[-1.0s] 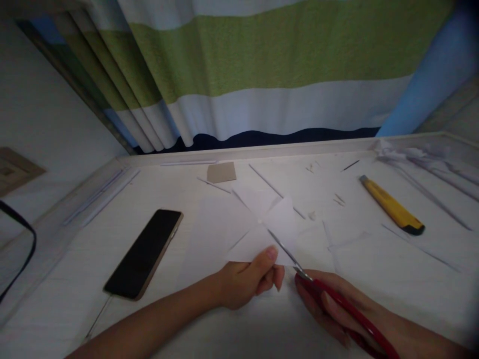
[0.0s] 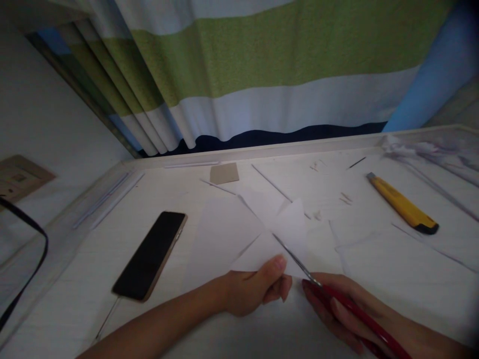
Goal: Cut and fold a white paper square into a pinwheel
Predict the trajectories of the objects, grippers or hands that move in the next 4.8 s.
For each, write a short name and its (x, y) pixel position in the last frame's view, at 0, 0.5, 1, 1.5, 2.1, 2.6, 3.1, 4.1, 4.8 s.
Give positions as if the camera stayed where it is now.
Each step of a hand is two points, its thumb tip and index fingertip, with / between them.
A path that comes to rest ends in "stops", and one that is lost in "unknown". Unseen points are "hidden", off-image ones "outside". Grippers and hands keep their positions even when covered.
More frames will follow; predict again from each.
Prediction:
red-handled scissors: (329, 293) (335, 293) (334, 294) (336, 293) (335, 291) (330, 284) (318, 245) (309, 227) (308, 226)
white paper square with diagonal cuts: (268, 229) (266, 228) (264, 228) (264, 229) (261, 229) (262, 224) (249, 217) (250, 229) (250, 230)
left hand: (280, 250)/(275, 301) (281, 250)/(273, 299) (282, 249)/(272, 299) (283, 253)/(270, 300) (283, 254)/(269, 300) (280, 245)/(266, 289) (256, 226)/(255, 264) (269, 232)/(269, 259) (271, 236)/(268, 258)
right hand: (331, 302)/(314, 320) (323, 300)/(329, 322) (321, 299)/(330, 324) (326, 297)/(331, 320) (322, 296)/(336, 322) (317, 293)/(334, 314) (312, 260)/(319, 264) (312, 240)/(309, 226) (310, 240)/(311, 224)

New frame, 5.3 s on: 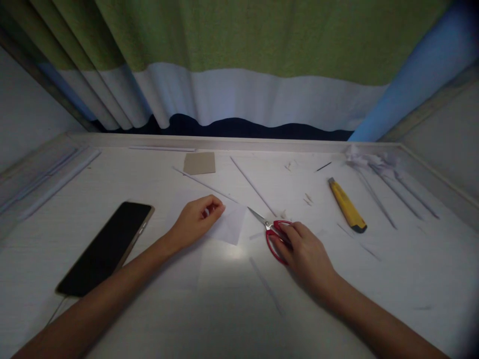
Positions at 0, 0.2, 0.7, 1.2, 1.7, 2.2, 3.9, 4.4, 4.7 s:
left hand: (223, 209)/(222, 213) (225, 211)/(226, 213) (226, 210)/(225, 213) (227, 212)/(225, 215) (228, 212)/(225, 216) (228, 211)/(225, 216) (228, 212)/(227, 219) (199, 234)/(203, 241) (246, 95)/(238, 114)
right hand: (275, 238)/(276, 227) (275, 237)/(278, 232) (275, 235)/(283, 234) (274, 235)/(280, 231) (312, 204)/(311, 202) (312, 203)/(310, 202) (308, 204)/(307, 201) (328, 181)/(330, 180) unknown

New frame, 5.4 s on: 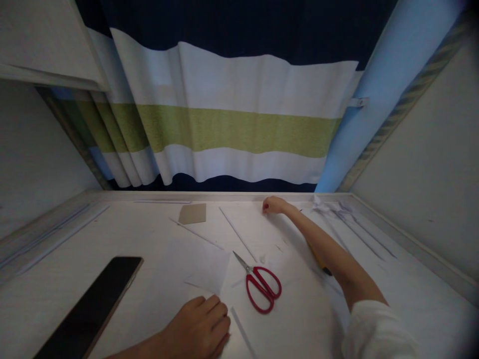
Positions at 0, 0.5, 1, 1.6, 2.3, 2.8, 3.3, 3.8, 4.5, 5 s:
white paper square with diagonal cuts: (207, 269) (207, 269) (207, 269) (207, 269) (207, 269) (212, 277) (212, 279) (215, 271) (225, 279) (228, 284)
left hand: (226, 329)/(225, 329) (247, 356)/(237, 354) (254, 340)/(244, 336) outside outside unknown
right hand: (264, 211)/(263, 208) (262, 213)/(262, 210) (248, 223)/(250, 225) (235, 247)/(236, 248) (228, 281)/(218, 281) (226, 286)/(217, 285) (228, 272)/(221, 266) (238, 301)/(229, 296) (238, 294)/(237, 294) (239, 300)/(237, 297)

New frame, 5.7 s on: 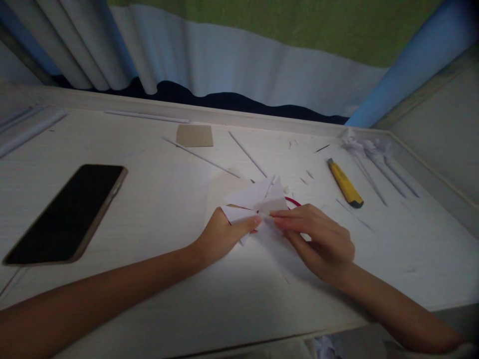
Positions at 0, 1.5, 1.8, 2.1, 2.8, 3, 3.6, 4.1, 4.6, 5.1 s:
white paper square with diagonal cuts: (258, 211) (258, 214) (257, 214) (258, 213) (250, 228) (251, 230) (249, 243) (245, 251) (241, 256) (247, 255)
short toothpick piece: hidden hidden hidden hidden (259, 219) (259, 218) (256, 227) (250, 235) hidden hidden
left hand: (262, 218)/(264, 217) (263, 222)/(263, 222) (262, 222)/(261, 224) (261, 222)/(262, 217) (245, 231)/(234, 194) (235, 251)/(239, 224) (247, 249)/(249, 247) (245, 249)/(248, 258) (244, 256)/(247, 260) (248, 254)/(253, 254)
right hand: (285, 232)/(274, 225) (271, 233)/(268, 234) (270, 234)/(267, 233) (273, 235)/(270, 232) (269, 224)/(262, 223) (268, 224)/(260, 223) (264, 233)/(256, 226) (262, 242)/(251, 238) (261, 248)/(249, 244) (267, 254)/(258, 250)

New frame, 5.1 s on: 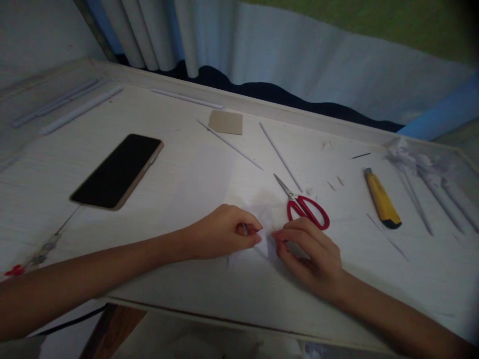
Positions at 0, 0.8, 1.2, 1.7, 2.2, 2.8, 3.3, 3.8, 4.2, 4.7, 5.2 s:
white paper square with diagonal cuts: (260, 241) (253, 232) (253, 231) (253, 230) (253, 228) (253, 229) (254, 225) stops
left hand: (261, 241)/(264, 243) (258, 234)/(260, 239) (256, 233)/(259, 239) (256, 235)/(259, 235) (255, 232)/(260, 234) (253, 230)/(261, 231) stops
right hand: (280, 246)/(272, 240) (266, 253)/(258, 247) (265, 254)/(260, 248) (266, 252)/(260, 249) (265, 252)/(259, 249) (260, 247)/(256, 242) (260, 247)/(256, 238) (260, 246)/(255, 235) (261, 246)/(257, 238) (262, 249)/(257, 241) (263, 249)/(257, 243)

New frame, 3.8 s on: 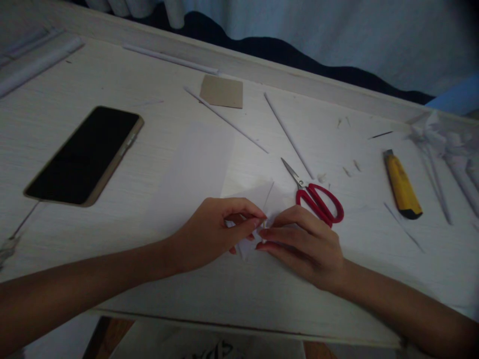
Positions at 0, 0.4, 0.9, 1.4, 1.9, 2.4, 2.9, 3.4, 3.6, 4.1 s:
right hand: (267, 249)/(260, 236) (268, 249)/(263, 240) (269, 252)/(263, 243) (270, 253)/(264, 246) (272, 248)/(262, 245) (269, 249)/(261, 246) (262, 253)/(267, 226) (263, 254)/(259, 237) (264, 253)/(260, 241) (265, 253)/(261, 245)

